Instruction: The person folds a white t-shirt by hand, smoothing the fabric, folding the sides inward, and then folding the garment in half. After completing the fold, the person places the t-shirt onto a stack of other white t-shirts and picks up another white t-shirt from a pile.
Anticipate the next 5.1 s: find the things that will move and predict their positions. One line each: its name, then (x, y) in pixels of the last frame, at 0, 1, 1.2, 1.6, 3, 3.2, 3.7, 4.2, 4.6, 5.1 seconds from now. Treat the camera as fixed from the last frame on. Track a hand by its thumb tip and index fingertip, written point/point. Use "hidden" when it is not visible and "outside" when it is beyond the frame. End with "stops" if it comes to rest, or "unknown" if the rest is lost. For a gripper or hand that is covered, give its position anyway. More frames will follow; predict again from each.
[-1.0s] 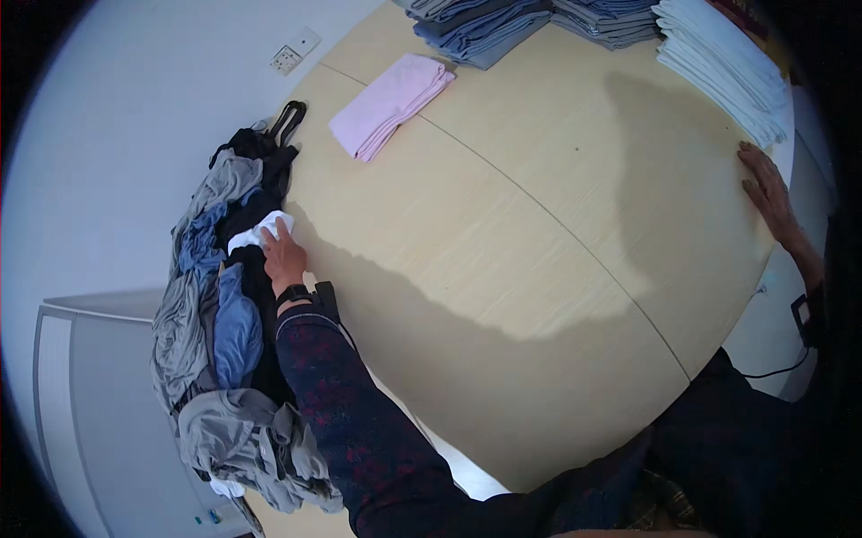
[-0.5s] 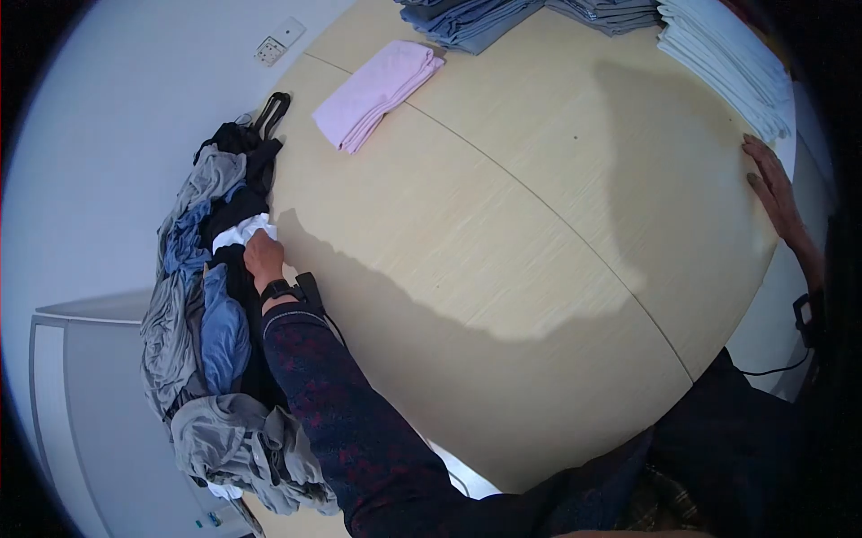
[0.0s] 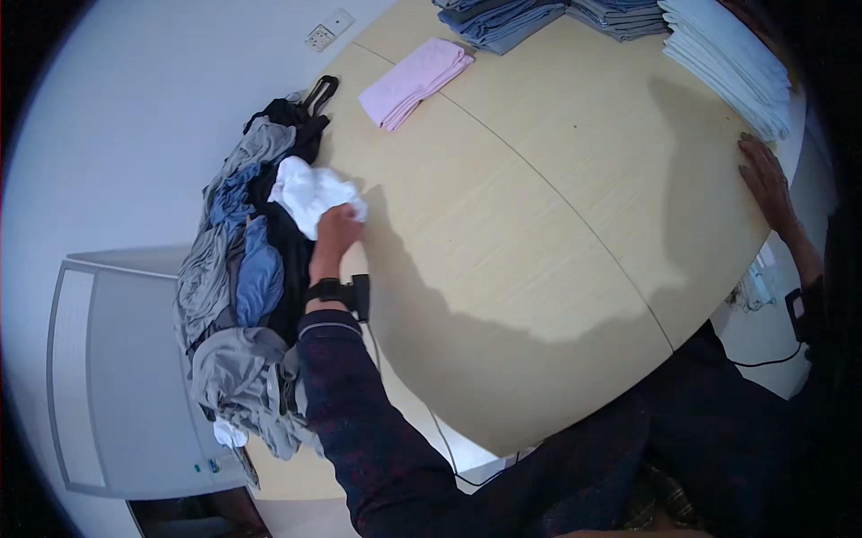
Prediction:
white t-shirt: (312, 192) (575, 225) (575, 225) (594, 239) (482, 344) (488, 360) (472, 370) (597, 212) (688, 311) (604, 525)
left hand: (357, 220)/(352, 214) (583, 332)/(578, 319) (579, 341)/(573, 334) (579, 283)/(562, 269) (409, 404)/(402, 386) (445, 434)/(413, 414) (477, 426)/(434, 412) (501, 426)/(478, 411) (573, 429)/(545, 400) (665, 429)/(647, 392)
right hand: (750, 168)/(745, 142) (744, 170)/(745, 148) (746, 170)/(745, 147) (745, 172)/(745, 150) (738, 167)/(738, 145) (687, 229)/(681, 193) (564, 325)/(553, 317) (707, 106)/(691, 98) (743, 199)/(708, 172) outside

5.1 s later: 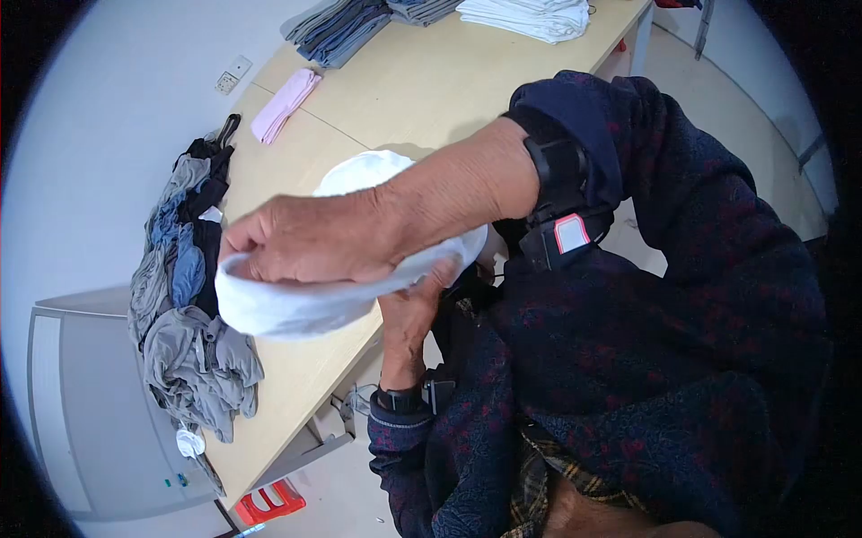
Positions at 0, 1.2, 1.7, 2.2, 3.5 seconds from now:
white t-shirt: (337, 296) (279, 145) (294, 156) (304, 164) (342, 170)
left hand: (444, 257)/(414, 232) (128, 295)/(126, 286) unknown
right hand: (224, 281)/(230, 292) outside unknown

